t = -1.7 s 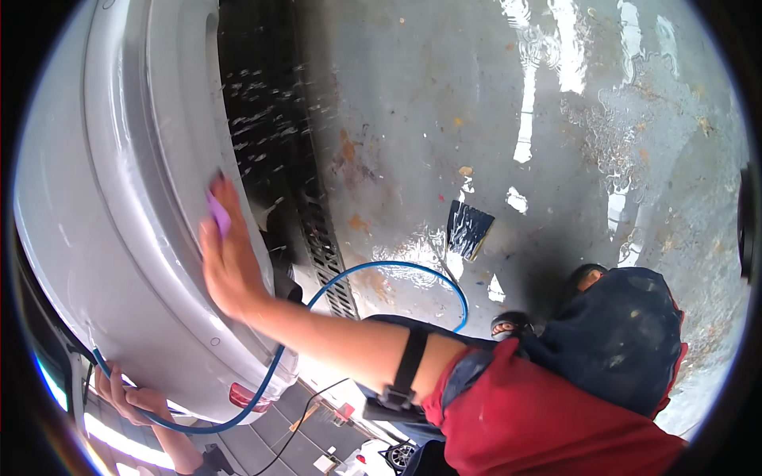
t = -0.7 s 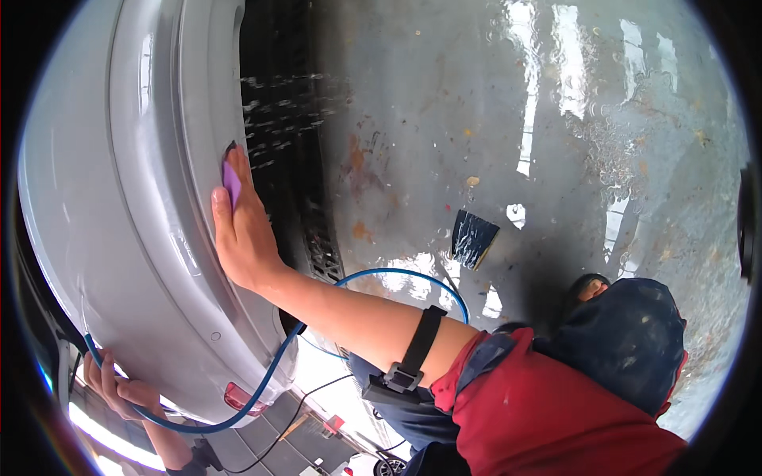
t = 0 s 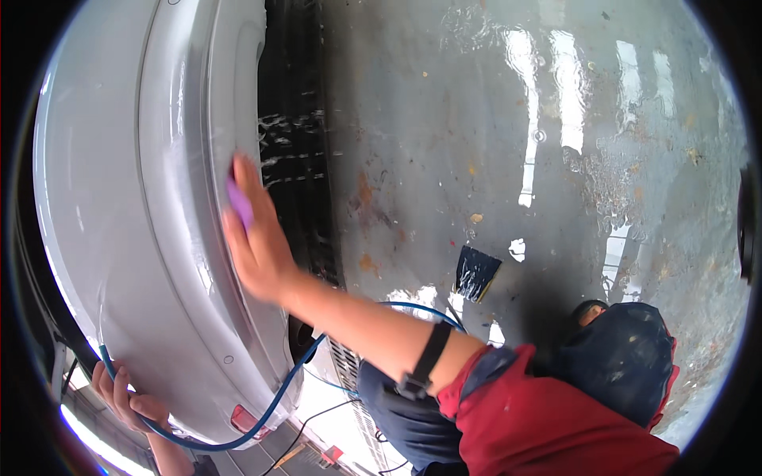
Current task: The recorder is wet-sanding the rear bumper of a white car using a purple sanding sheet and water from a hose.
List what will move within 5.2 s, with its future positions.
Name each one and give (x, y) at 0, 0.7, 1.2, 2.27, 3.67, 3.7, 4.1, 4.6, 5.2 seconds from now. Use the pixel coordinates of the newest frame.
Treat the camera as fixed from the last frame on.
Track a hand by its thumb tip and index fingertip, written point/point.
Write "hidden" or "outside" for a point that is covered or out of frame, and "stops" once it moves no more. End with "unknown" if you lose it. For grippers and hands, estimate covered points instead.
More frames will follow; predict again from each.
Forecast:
purple sanding sheet: (239, 200) (244, 175) (276, 316) (232, 227) (247, 305) (237, 283) (221, 271) (274, 269) (283, 260)
blue water hose: (274, 405) (264, 410) (263, 427) (277, 445) (279, 441) (280, 442) (284, 435) (289, 435) (298, 422)
left hand: (132, 401)/(116, 367) (137, 405)/(120, 370) (133, 406)/(127, 382) (196, 432)/(183, 413) (201, 429)/(185, 410) (201, 429)/(185, 410) (201, 429)/(186, 410) (193, 427)/(182, 408) (182, 414)/(169, 398)
right hand: (231, 215)/(244, 161) (221, 155)/(239, 111) (270, 319)/(271, 282) (227, 270)/(243, 230) (233, 323)/(249, 275) (227, 308)/(246, 257) (216, 301)/(231, 247) (271, 295)/(271, 284) (281, 270)/(277, 277)

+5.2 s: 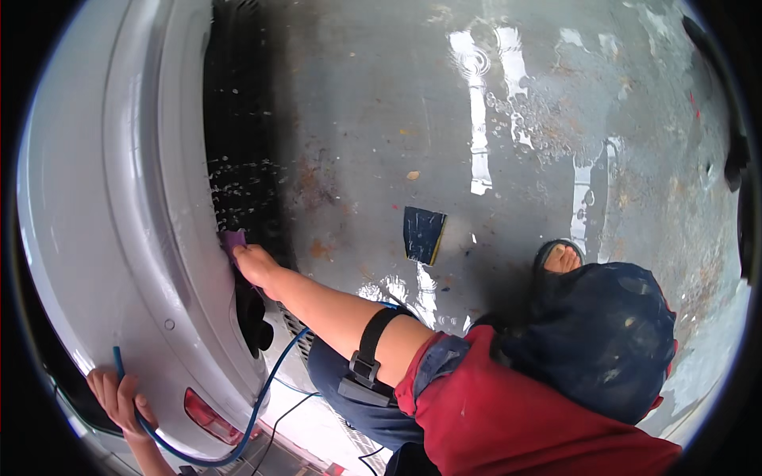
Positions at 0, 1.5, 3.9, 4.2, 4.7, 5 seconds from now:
purple sanding sheet: (235, 243) (234, 253) (240, 250) (228, 251) (218, 234) (206, 108)
blue water hose: (257, 407) (249, 402) hidden (242, 397) (247, 374) (248, 369)
left hand: (134, 393)/(124, 379) (125, 408)/(117, 381) unknown
right hand: (232, 250)/(231, 263) (235, 258)/(246, 274) (236, 255)/(238, 257) (230, 251)/(232, 256) (221, 226)/(221, 238) (215, 130)/(213, 112)

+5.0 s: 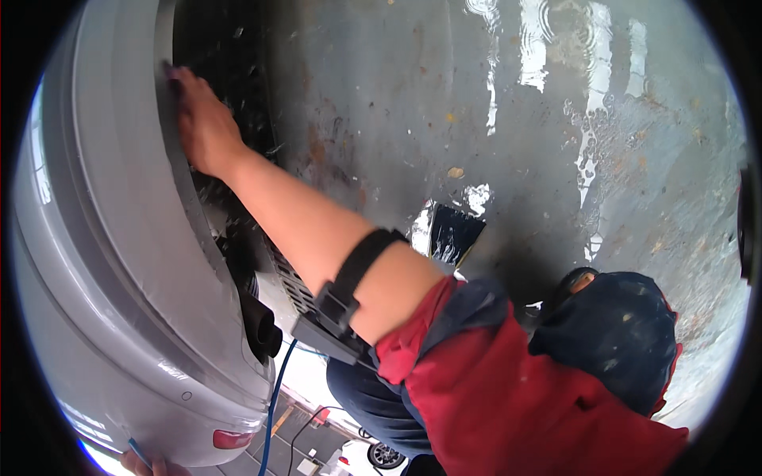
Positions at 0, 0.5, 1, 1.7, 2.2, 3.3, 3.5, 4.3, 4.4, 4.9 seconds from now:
purple sanding sheet: (174, 83) (207, 247) (200, 207) (206, 233) (248, 230) (215, 239) (239, 250) (233, 230) (247, 247) (227, 221)
right hand: (189, 113)/(185, 85) (225, 259)/(213, 237) (215, 238)/(194, 203) (227, 245)/(199, 230) (243, 225)/(236, 217) (202, 216)/(219, 213) (232, 232)/(245, 224) (217, 231)/(231, 228) (226, 224)/(242, 222) (223, 232)/(236, 225)

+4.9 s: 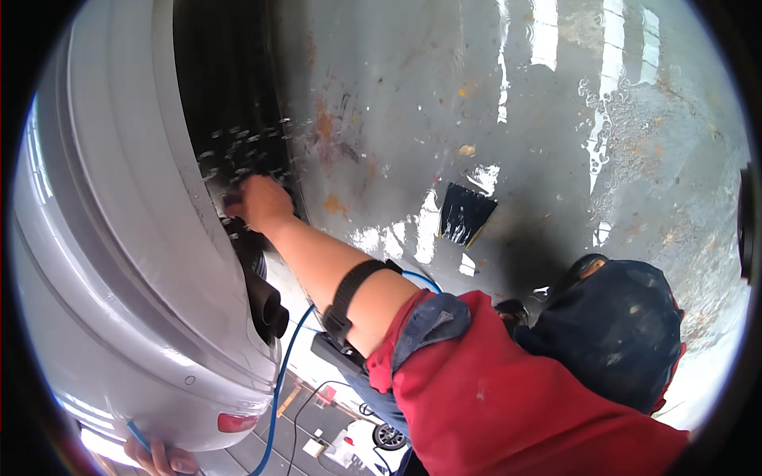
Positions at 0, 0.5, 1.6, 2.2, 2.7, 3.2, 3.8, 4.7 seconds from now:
purple sanding sheet: (233, 201) (228, 221) hidden (205, 204) (224, 224) (225, 210) (217, 230) (297, 208)
blue water hose: (276, 399) (280, 381) (280, 356) (274, 392) (275, 407) (275, 407) (278, 404) (278, 400)
left hand: (171, 459)/(155, 438) (170, 455)/(162, 436) (174, 458)/(167, 440) (173, 462)/(156, 436) (170, 464)/(149, 434) stops
right hand: (229, 212)/(242, 204) (212, 213)/(208, 223) (167, 68)/(166, 21) (218, 219)/(189, 185) (231, 230)/(206, 210) (225, 234)/(194, 218) (243, 236)/(224, 217) (278, 236)/(255, 219)

